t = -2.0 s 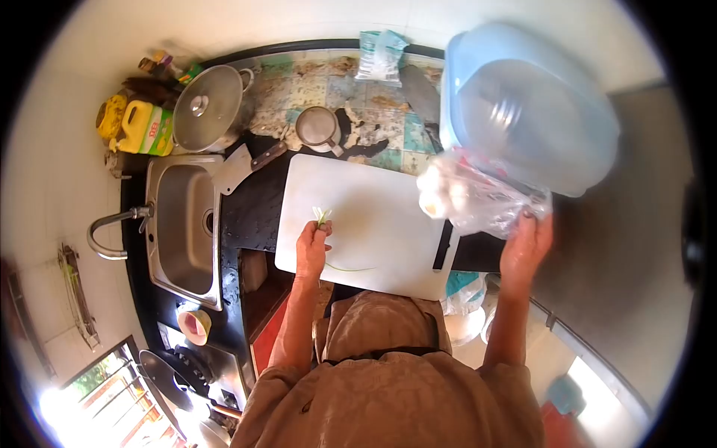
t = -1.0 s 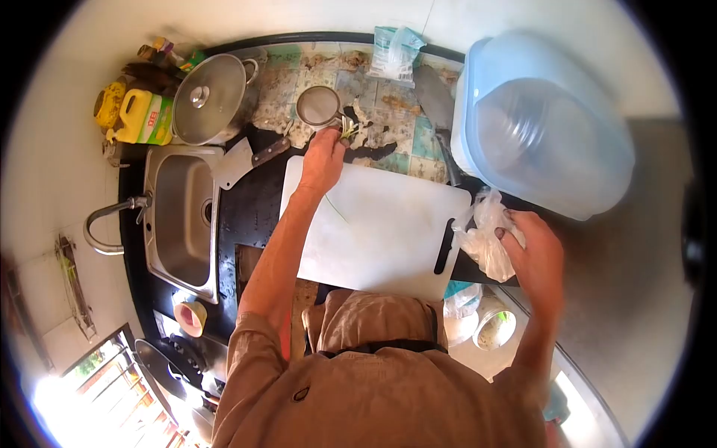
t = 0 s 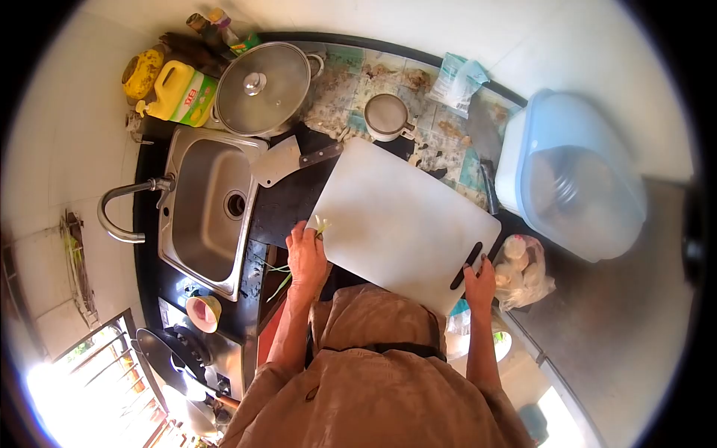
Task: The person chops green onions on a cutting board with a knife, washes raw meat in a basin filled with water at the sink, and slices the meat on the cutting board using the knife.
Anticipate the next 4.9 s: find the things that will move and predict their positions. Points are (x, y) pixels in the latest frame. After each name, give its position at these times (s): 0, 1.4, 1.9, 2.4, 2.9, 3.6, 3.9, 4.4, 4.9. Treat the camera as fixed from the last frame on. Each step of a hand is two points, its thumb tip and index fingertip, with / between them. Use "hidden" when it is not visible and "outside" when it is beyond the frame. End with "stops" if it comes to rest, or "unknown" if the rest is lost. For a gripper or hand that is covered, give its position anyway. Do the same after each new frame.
bunch of green onions: (314, 233) (268, 281) (333, 243) (371, 222) (369, 224) (374, 242) (385, 242) (389, 214) (386, 212)
white plastic cutting board: (399, 224) (382, 226) stops
cleaver with dark handle: (282, 160) (272, 165) (380, 184) (419, 240) (381, 241) (391, 256) (422, 247) (449, 228) (445, 232)
left hand: (317, 239)/(313, 231) (270, 285)/(270, 280) (358, 243)/(359, 237) (363, 230)/(360, 209) (355, 234)/(354, 225) (362, 253)/(362, 247) (384, 252)/(386, 243) (378, 211)/(381, 205) (374, 222)/(375, 218)
right hand: (466, 267)/(483, 257) (304, 147)/(299, 143) (389, 216)/(399, 197) (420, 282)/(423, 264) (392, 273)/(397, 254) (395, 276)/(400, 254) (433, 282)/(435, 262) (452, 267)/(459, 249) (448, 269)/(455, 251)

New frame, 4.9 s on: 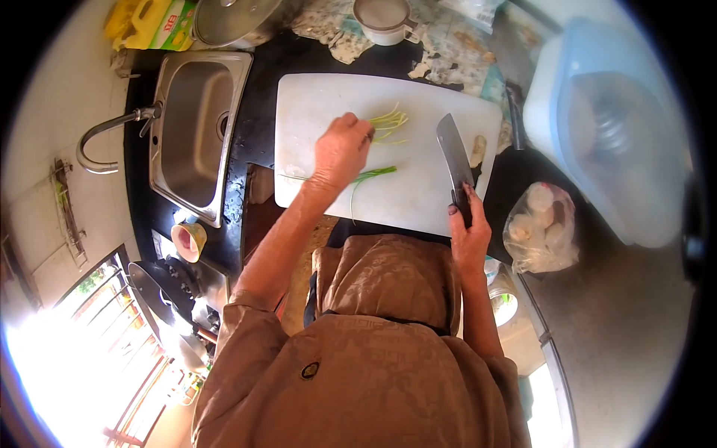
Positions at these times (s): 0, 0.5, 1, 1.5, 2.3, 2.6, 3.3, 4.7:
bunch of green onions: (381, 125) (380, 136) (387, 127) (392, 126) (384, 129) (385, 129) (384, 142) (369, 170)
cleaver with dark handle: (455, 159) (458, 159) (452, 159) (459, 162) (456, 163) (456, 163) (455, 137) (446, 147)
left hand: (364, 136)/(366, 131) (372, 173)/(375, 157) (389, 143)/(387, 134) (389, 131)/(387, 129) (370, 137)/(374, 135) (370, 136)/(375, 133) (383, 142)/(393, 147) (356, 178)/(352, 165)
right hand: (454, 207)/(466, 186) (458, 213)/(464, 193) (455, 210)/(460, 186) (460, 213)/(463, 191) (459, 210)/(462, 190) (461, 210)/(463, 190) (434, 176)/(441, 153) (386, 170)/(384, 170)

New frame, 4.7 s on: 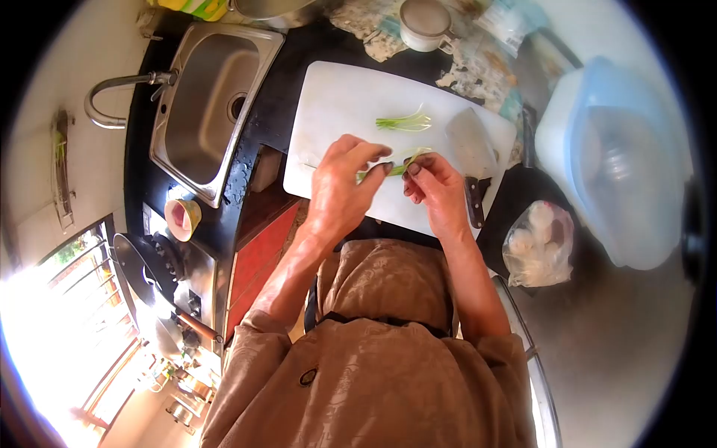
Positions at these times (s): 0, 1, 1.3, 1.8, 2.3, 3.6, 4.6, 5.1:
bunch of green onions: (398, 162) (403, 165) (412, 141) (415, 130) (415, 132) (433, 140) (426, 132) (430, 130)
cleaver with dark handle: (472, 151) (472, 148) (474, 149) (459, 151) (434, 152) (474, 152) (449, 152) (439, 137)
left hand: (385, 167)/(383, 154) (393, 171)/(397, 161) (398, 148)/(403, 137) (402, 139)/(404, 123) (401, 144)/(405, 128) (426, 147)/(433, 135) (417, 143)/(424, 130) (416, 140)/(422, 132)
right hand: (413, 165)/(409, 165) (465, 203)/(482, 176) (470, 200)/(484, 169) (458, 202)/(462, 179) (442, 200)/(450, 177) (472, 202)/(480, 182) (454, 188)/(460, 169) (445, 180)/(450, 166)

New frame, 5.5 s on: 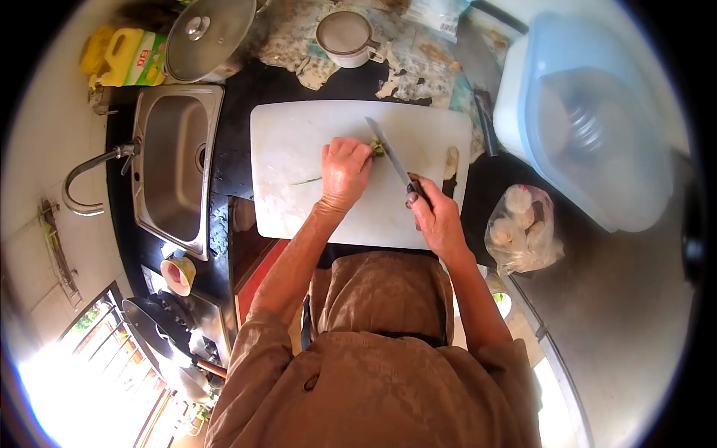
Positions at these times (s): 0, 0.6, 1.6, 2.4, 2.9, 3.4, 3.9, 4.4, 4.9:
cleaver with dark handle: (390, 155) (392, 150) (380, 161) (379, 163) (375, 165) (374, 159) (370, 169) stops
left hand: (367, 159)/(371, 150) (367, 162)/(372, 152) (363, 161)/(367, 152) (358, 164)/(363, 156) (358, 168)/(361, 158) (356, 167)/(359, 161) (354, 163)/(357, 158) (353, 164)/(356, 158) (348, 168)/(352, 160)
right hand: (410, 196)/(410, 182) (411, 188)/(407, 178) (401, 201)/(403, 189) (396, 201)/(396, 187) (397, 208)/(398, 192) (393, 203)/(395, 188) (386, 202)/(391, 189) (390, 208)/(395, 194) (390, 208)/(390, 194)

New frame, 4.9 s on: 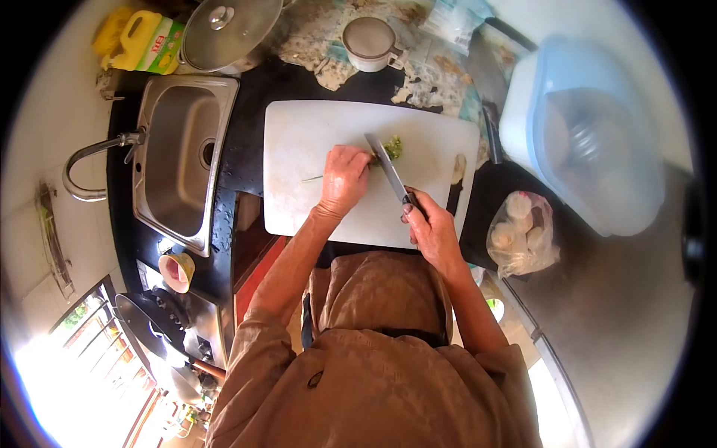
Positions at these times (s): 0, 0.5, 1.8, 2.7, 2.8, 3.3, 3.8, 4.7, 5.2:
cleaver with dark handle: (388, 169) (381, 166) (385, 173) (382, 164) (382, 168) (382, 167) (379, 166) (373, 165) (370, 161)
left hand: (362, 168)/(368, 160) (362, 174)/(368, 165) (360, 169)/(363, 163) (352, 172)/(353, 164) (353, 170)/(354, 163) (361, 166)/(360, 161) (362, 163)/(360, 155) (359, 162)/(357, 157) (341, 169)/(340, 163)

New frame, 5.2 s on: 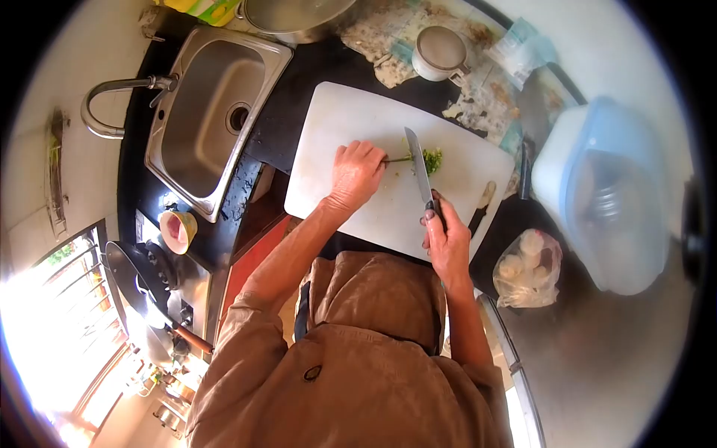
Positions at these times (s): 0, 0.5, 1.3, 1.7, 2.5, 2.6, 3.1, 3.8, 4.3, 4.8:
cleaver with dark handle: (419, 168) (417, 167) (403, 171) (398, 180) (460, 215) (458, 232) (494, 189) (469, 189) hidden hidden
left hand: (380, 167)/(381, 161) (394, 163)/(394, 157) (357, 161)/(362, 149) (337, 176)/(339, 164) (439, 204)/(438, 208) (444, 194)/(443, 198) (428, 200)/(424, 182) (391, 171)/(383, 164) (298, 323)/(302, 318) (324, 373)/(329, 372)
right hand: (429, 211)/(430, 196) (425, 208)/(426, 191) (413, 214)/(416, 197) (408, 213)/(411, 196) (476, 247)/(451, 263) (476, 265)/(454, 280) (478, 229)/(490, 208) (417, 208)/(418, 187) (314, 293)/(310, 283) (268, 385)/(268, 380)

